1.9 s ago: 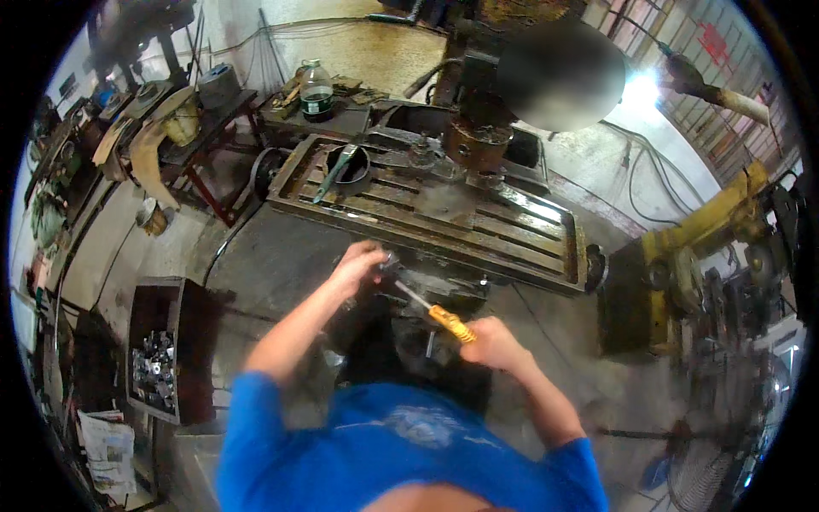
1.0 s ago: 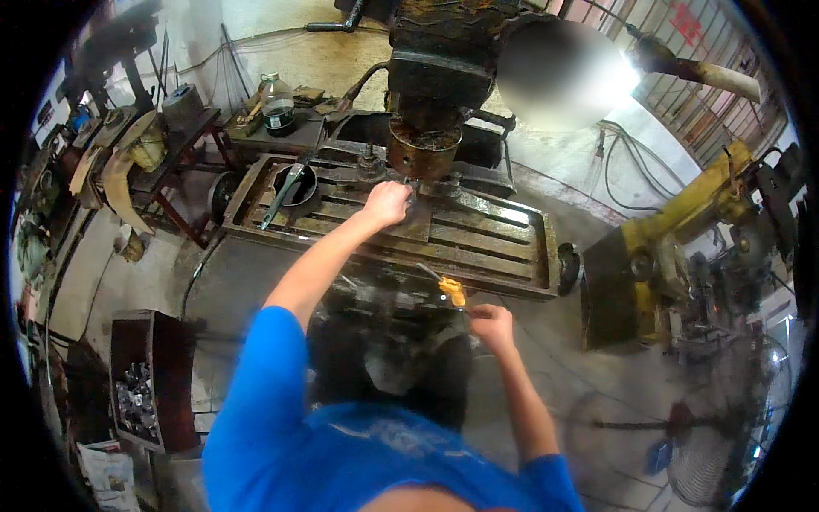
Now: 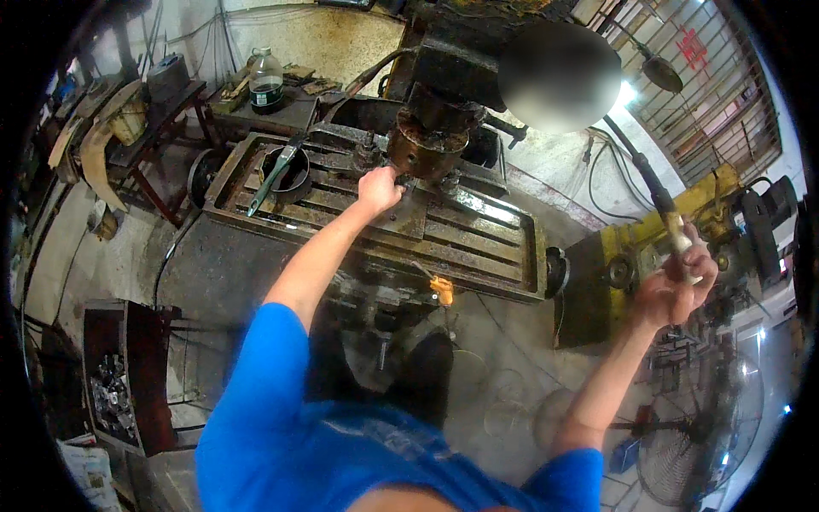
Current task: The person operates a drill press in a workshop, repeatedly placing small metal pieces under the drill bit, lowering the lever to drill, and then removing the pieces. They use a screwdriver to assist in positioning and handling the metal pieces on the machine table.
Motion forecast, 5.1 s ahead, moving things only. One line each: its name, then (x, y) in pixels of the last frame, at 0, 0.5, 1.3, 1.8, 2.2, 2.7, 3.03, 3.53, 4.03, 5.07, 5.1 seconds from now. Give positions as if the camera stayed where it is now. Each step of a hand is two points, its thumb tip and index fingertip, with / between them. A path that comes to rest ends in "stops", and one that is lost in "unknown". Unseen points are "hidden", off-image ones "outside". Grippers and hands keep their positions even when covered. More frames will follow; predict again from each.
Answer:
drill press feed lever: (663, 201) (664, 201) (641, 216) (625, 204) (622, 196) (614, 203) (624, 198) (634, 197) (673, 193) (721, 143) (721, 143)
small metal block: (402, 182) (402, 182) (400, 183) (307, 217) (122, 319) hidden hidden hidden hidden hidden hidden
small metal block: hidden hidden hidden hidden hidden hidden (102, 375) (305, 304) (337, 263) (289, 302) (289, 304)
left hand: (401, 192)/(391, 183) (401, 190)/(392, 182) (400, 191)/(391, 179) (312, 230)/(314, 205) (129, 327)/(121, 310) (116, 380)/(111, 386) (103, 371)/(102, 372) (293, 299)/(295, 291) (341, 274)/(345, 253) (291, 284)/(293, 284) (288, 285)/(291, 285)
right hand: (694, 282)/(693, 267) (689, 265)/(692, 267) (646, 291)/(658, 288) (635, 271)/(639, 258) (639, 258)/(642, 249) (627, 265)/(627, 256) (642, 260)/(639, 259) (651, 268)/(655, 270) (713, 242)/(706, 246) (443, 301)/(444, 294) (448, 301)/(448, 293)

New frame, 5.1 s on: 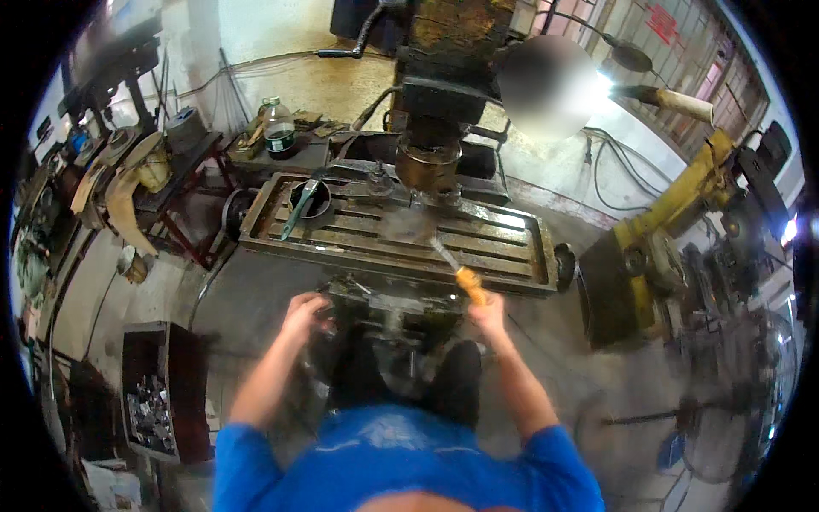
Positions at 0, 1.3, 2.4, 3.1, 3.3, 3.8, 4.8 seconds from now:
yellow-handled screwdriver-like tool: (467, 280) (431, 232) (464, 281) (462, 290) stops
drill press feed lever: (664, 99) (664, 99) (664, 99) (664, 99) (666, 91) (621, 161) (608, 186)
small metal block: (325, 315) (329, 312) (412, 214) (423, 200) (424, 200) (417, 201) (382, 213)
left hand: (324, 297)/(326, 299) (324, 298)/(331, 301) (409, 223)/(410, 209) (419, 208)/(414, 198) (423, 210)/(414, 197) (416, 210)/(406, 204) (384, 220)/(390, 207)
right hand: (471, 305)/(471, 298) (443, 255)/(449, 251) (469, 298)/(471, 293) (628, 207)/(626, 183) (733, 126)/(724, 94) (660, 223)/(667, 221) (625, 255)/(635, 249)

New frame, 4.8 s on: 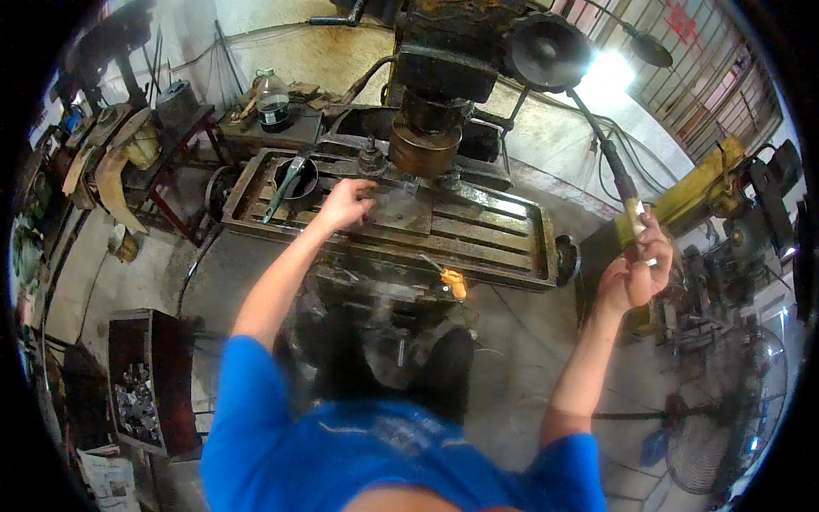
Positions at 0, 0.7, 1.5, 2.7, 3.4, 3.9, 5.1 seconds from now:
yellow-handled screwdriver-like tool: (452, 280) (452, 280) (452, 280) (452, 280) (452, 280) (447, 282) (472, 273)
drill press feed lever: (624, 186) (608, 183) (640, 195) (683, 107) (684, 90) stops
small metal block: (369, 196) (141, 301) hidden hidden hidden hidden hidden
small metal block: hidden hidden (157, 367) hidden (291, 257) (317, 263) (413, 207)
left hand: (370, 203)/(378, 189) (147, 303)/(147, 292) (154, 372)/(149, 366) (266, 237)/(265, 227) (295, 265)/(286, 249) (309, 271)/(314, 248) (401, 213)/(414, 191)
right hand: (633, 262)/(645, 256) (621, 245)/(622, 238) (654, 228)/(654, 211) (696, 91)/(701, 98) (464, 302)/(461, 286) (460, 330)/(450, 289) (487, 312)/(479, 301)

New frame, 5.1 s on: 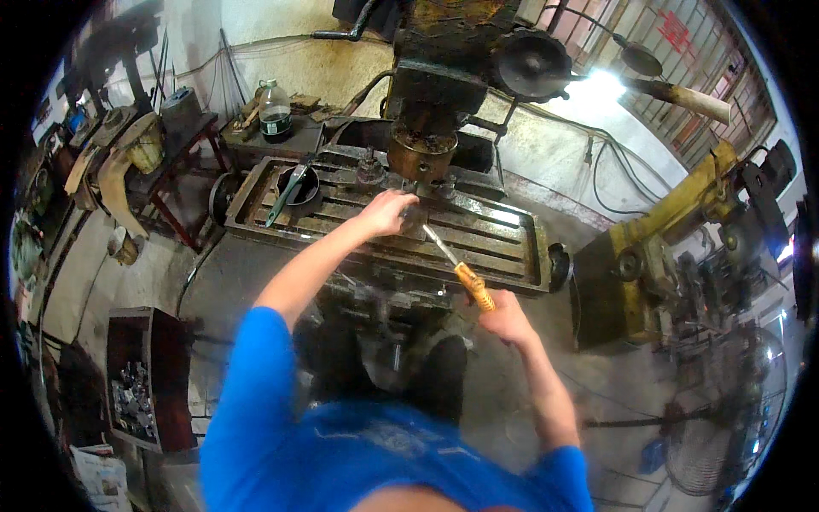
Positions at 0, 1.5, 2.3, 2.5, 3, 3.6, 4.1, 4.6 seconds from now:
yellow-handled screwdriver-like tool: (468, 279) (452, 288) stops
drill press feed lever: (676, 95) (632, 175) (627, 183) (633, 178) (621, 190) (622, 185) (624, 178) (621, 187)
green-handled brush: (287, 195) (287, 195) (287, 195) (287, 195) (287, 195) (287, 195) (289, 180) (382, 193)
small metal block: (413, 215) (411, 193) (414, 192) (409, 193) (410, 193) (386, 186) hidden hidden
left hand: (402, 221)/(415, 200) (407, 201)/(402, 189) (410, 200)/(401, 194) (407, 199)/(399, 192) (409, 200)/(401, 193) (382, 190)/(390, 171) (282, 198)/(277, 184) (377, 196)/(375, 191)
right hand: (482, 317)/(475, 306) (678, 250)/(670, 224) (654, 248)/(657, 229) (660, 237)/(665, 215) (647, 247)/(646, 239) (640, 253)/(647, 235) (642, 249)/(651, 224) (636, 256)/(642, 235)

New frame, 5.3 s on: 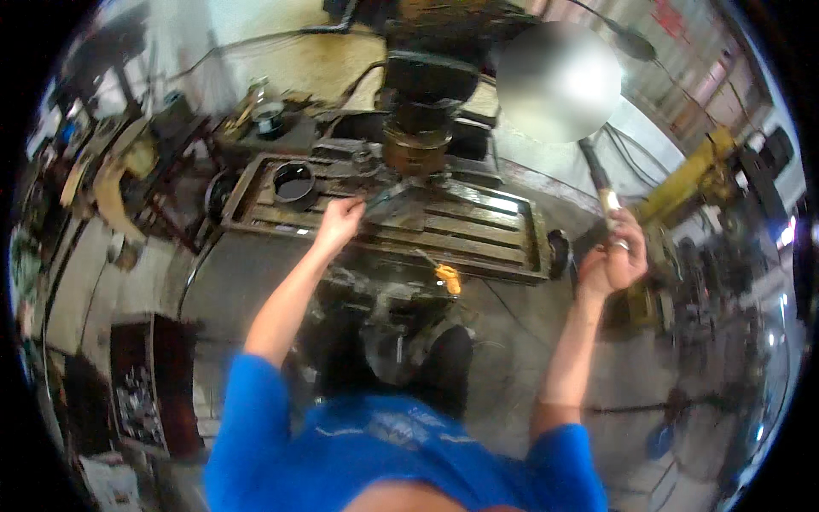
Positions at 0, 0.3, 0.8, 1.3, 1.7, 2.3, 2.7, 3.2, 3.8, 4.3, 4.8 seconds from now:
yellow-handled screwdriver-like tool: (447, 276) (447, 276) (447, 276) (447, 276) (447, 276) (447, 276) (447, 276) (447, 276) (470, 273) (416, 197) (472, 238)
drill press feed lever: (600, 179) (578, 169) (570, 162) (619, 199) (617, 158) (659, 91) (670, 61) stops
green-handled brush: (381, 198) (369, 201) (362, 199) (394, 235) (388, 210) (392, 189) (369, 190) (288, 183) (281, 190) stops
left hand: (362, 206)/(365, 204) (345, 210)/(346, 203) (337, 219)/(342, 211) (373, 255)/(374, 252) (375, 224)/(371, 212) (384, 202)/(381, 193) (353, 206)/(350, 195) (286, 205)/(278, 185) (153, 281)/(146, 274) (127, 352)/(122, 352) (154, 359)/(145, 345)
right hand: (610, 245)/(615, 230) (592, 242)/(592, 234) (582, 234)/(585, 228) (630, 245)/(632, 241) (645, 215)/(644, 198) (719, 103)/(709, 91) (719, 53)/(711, 39) (472, 296)/(470, 287) (479, 310)/(463, 281) (428, 218)/(438, 217) (481, 252)/(489, 249)

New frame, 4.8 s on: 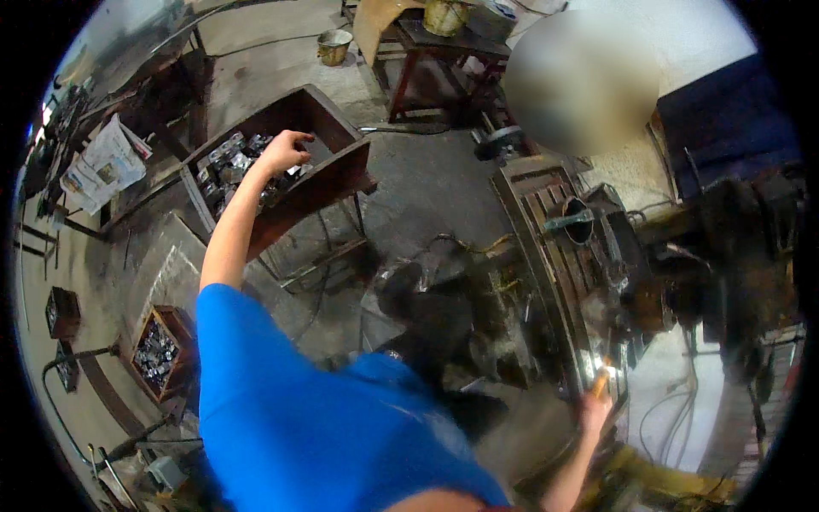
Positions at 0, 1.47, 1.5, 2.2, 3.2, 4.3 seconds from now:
yellow-handled screwdriver-like tool: (601, 380) (581, 376) (580, 380) (517, 375) (597, 395) (576, 382)
small metal block: hidden (301, 154) (301, 152) (497, 292) (604, 301) (605, 298)
left hand: (308, 159)/(311, 140) (294, 164)/(298, 155) (294, 163)/(299, 153) (498, 282)/(506, 283) (601, 306)/(608, 297) (600, 304)/(606, 289)
right hand: (591, 390)/(595, 394) (561, 403)/(568, 401) (558, 405)/(565, 403) (511, 409)/(516, 407) (576, 407)/(584, 388) (630, 451)/(635, 438)

